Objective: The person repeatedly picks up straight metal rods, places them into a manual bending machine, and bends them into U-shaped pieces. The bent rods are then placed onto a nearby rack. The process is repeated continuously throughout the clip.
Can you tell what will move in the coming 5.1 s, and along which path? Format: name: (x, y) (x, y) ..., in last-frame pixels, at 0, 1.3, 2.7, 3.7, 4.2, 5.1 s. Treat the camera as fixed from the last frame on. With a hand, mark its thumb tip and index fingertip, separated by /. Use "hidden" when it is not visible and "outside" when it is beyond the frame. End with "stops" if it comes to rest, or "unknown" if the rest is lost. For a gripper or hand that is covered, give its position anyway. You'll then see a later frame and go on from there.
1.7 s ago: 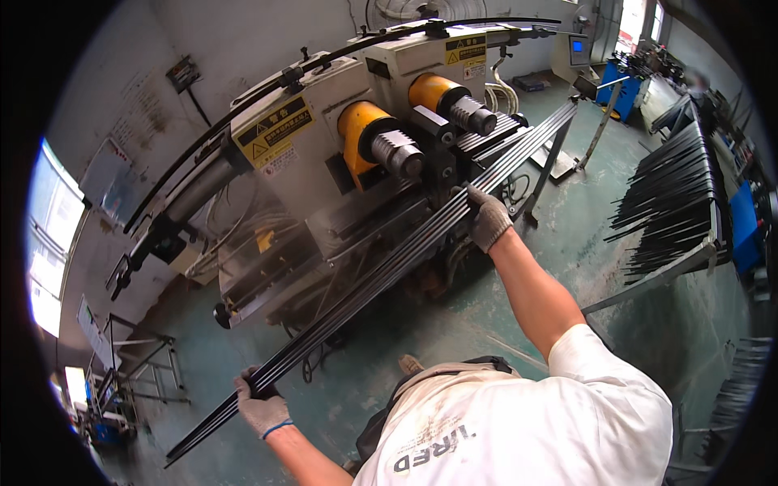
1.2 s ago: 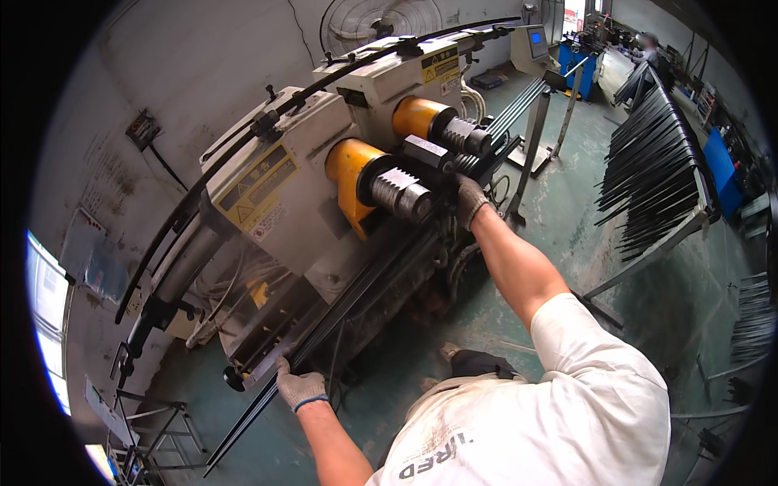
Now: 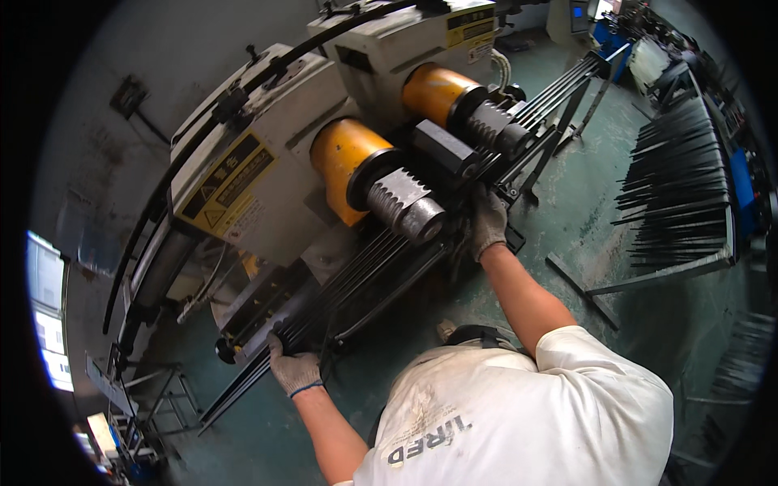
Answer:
bundle of dark metal rods: (387, 253) (340, 291) (421, 297) (384, 238) (456, 191) (464, 185)
left hand: (265, 334)/(277, 322) (201, 413)/(203, 403) (330, 374)/(321, 363) (245, 370)/(255, 353) (162, 338)/(172, 320) (282, 38)/(272, 20)
right hand: (479, 182)/(466, 186) (470, 309)/(470, 309) (481, 260)/(485, 264) (481, 193)/(475, 192) (477, 153)/(469, 151) (463, 145)/(459, 139)

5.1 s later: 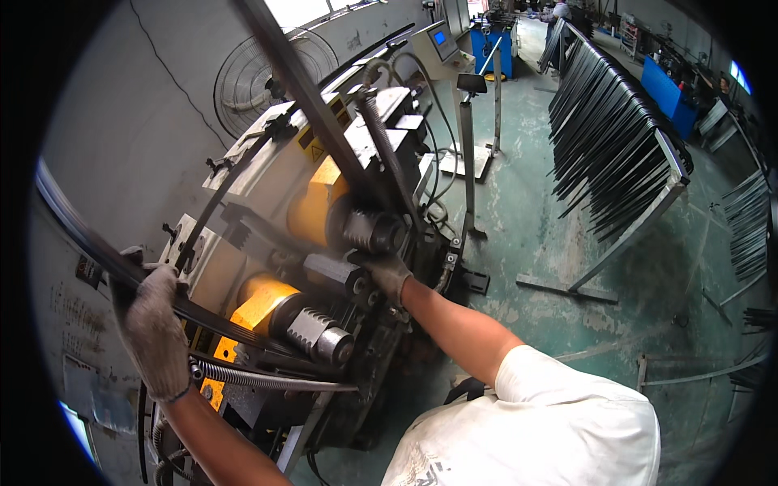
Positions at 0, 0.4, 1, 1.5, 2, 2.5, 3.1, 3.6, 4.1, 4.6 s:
bundle of dark metal rods: (353, 304) (345, 311) (359, 311) (360, 304) (356, 311) (352, 305) (355, 308) (417, 358) outside hidden
left hand: (158, 273)/(148, 255) (173, 281)/(161, 266) (182, 259)/(162, 250) (174, 251)/(155, 247) (155, 271)/(144, 265) (152, 280)/(147, 272) (152, 290)/(147, 282) outside unknown
right hand: (351, 256)/(350, 249) (355, 256)/(354, 257) (367, 243)/(364, 243) (367, 243)/(362, 241) (376, 257)/(371, 261) (379, 260)/(374, 260) (371, 267)/(368, 261) (414, 274)/(404, 280) (394, 474)/(391, 470) unknown

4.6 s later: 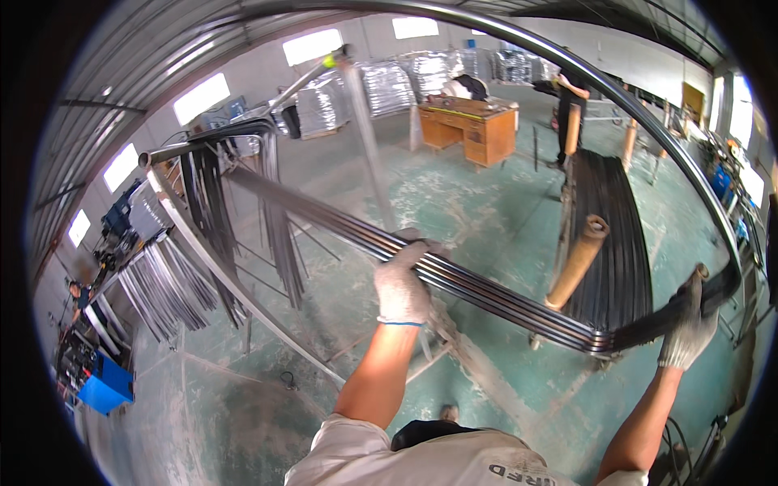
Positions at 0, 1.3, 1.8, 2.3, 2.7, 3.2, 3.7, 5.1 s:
bundle of dark metal rods: hidden hidden hidden (596, 256) (604, 257) (613, 284) (607, 306) hidden
left hand: (421, 247)/(414, 233) (469, 263)/(470, 271) (587, 217)/(587, 220) (580, 212)/(578, 217) (581, 214)/(580, 218) (604, 277)/(603, 276) (610, 297)/(612, 300) unknown
right hand: (698, 278)/(693, 281) (567, 315)/(581, 313) (567, 294)/(591, 301) (584, 304)/(584, 310) (590, 300)/(594, 309) (607, 325)/(602, 343) (573, 439)/(569, 452) unknown

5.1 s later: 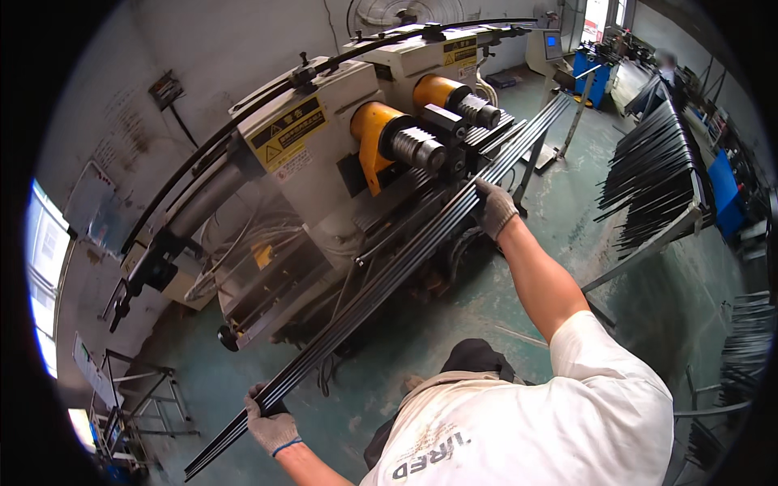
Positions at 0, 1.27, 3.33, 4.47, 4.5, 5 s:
bundle of dark metal rods: (411, 258) (396, 204) (383, 238) (391, 198) (393, 197) (416, 182)
left hand: (244, 399)/(251, 393) (252, 297)/(260, 290) (185, 377)/(193, 367) (278, 311)/(293, 298) (275, 307)/(291, 293) (253, 332)/(240, 329)
right hand: (478, 179)/(469, 181) (456, 148)/(452, 158) (504, 273)/(503, 277) (478, 188)/(476, 189) (476, 176)/(474, 177) (457, 144)/(447, 151)

